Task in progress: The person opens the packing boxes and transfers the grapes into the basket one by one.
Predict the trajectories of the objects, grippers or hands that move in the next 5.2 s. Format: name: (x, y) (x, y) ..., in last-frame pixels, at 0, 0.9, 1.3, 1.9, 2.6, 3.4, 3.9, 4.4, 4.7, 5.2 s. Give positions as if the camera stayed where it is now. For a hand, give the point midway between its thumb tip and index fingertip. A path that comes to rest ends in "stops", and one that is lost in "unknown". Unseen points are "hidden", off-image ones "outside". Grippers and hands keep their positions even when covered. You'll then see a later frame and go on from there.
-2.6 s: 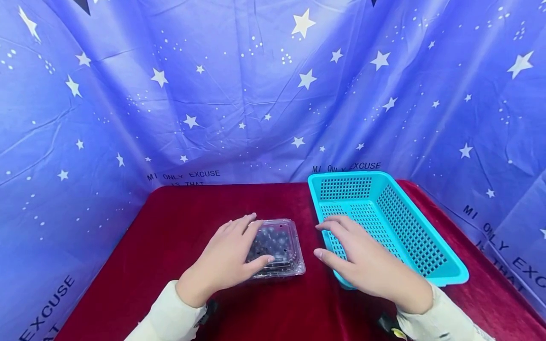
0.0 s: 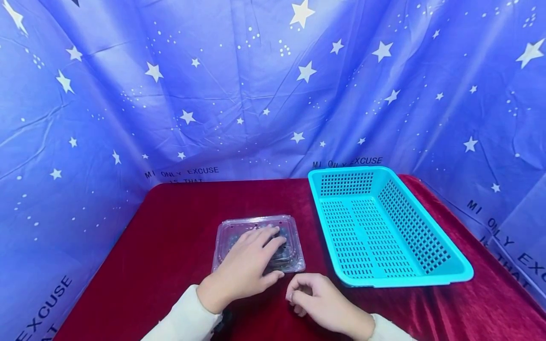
right hand: (296, 299) (300, 277) stops

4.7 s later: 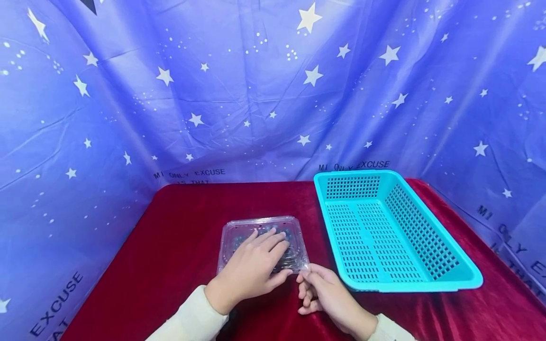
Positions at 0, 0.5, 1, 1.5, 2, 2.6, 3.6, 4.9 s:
left hand: (297, 257) (294, 259) (289, 258) (284, 260) (279, 261) (271, 263) (256, 262) (252, 263)

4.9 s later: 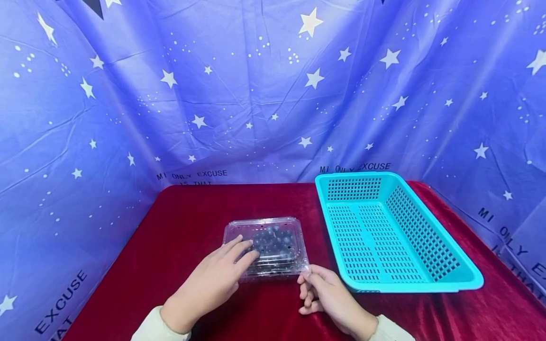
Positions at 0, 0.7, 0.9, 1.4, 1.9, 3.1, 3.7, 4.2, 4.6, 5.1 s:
clear plastic clamshell box: (264, 249) (263, 249) (263, 249) (263, 249) (263, 248) (264, 247) (263, 246) (263, 243) (263, 240) (263, 238)
left hand: (254, 264) (254, 264) (253, 263) (252, 263) (252, 257) (247, 237) (243, 221) (235, 210) (229, 206) (228, 199)

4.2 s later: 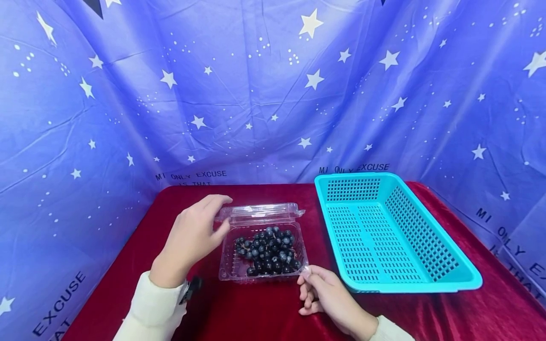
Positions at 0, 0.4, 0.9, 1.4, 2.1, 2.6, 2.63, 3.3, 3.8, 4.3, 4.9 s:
left hand: (235, 211) (229, 206) (228, 199) stops
right hand: (307, 280) (307, 279) (307, 279) (306, 284) (300, 300) (295, 299) (294, 298) (295, 260) (301, 250) (300, 252) (306, 257)

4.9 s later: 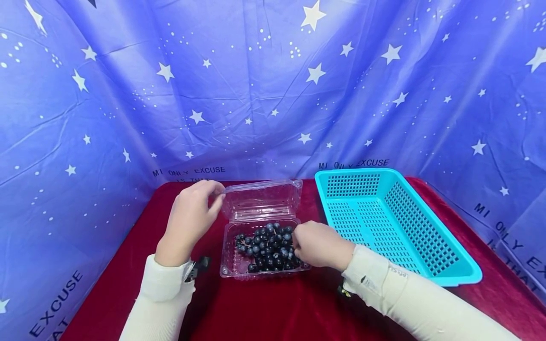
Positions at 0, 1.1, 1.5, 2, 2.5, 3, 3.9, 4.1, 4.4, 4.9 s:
right hand: (307, 254) (306, 253) (305, 255) (304, 256) (306, 259) (306, 259) (294, 252) (290, 251) (284, 254) (283, 254)

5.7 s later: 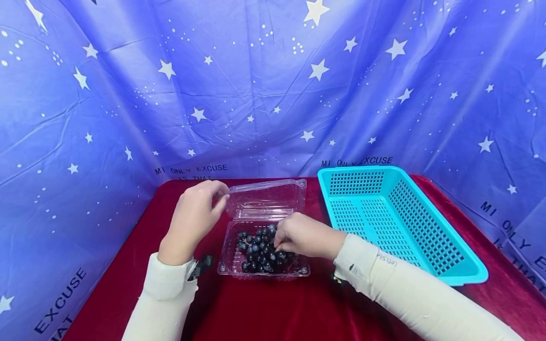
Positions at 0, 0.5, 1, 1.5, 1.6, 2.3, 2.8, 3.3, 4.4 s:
small bunch of black grapes: (264, 262) (267, 260) (274, 257) (279, 253) (280, 251) (284, 238) (292, 230) (303, 223) (322, 215)
right hand: (283, 250) (282, 248) (282, 242) (284, 236) (286, 234) (294, 224) (306, 218) (318, 211) (341, 204)

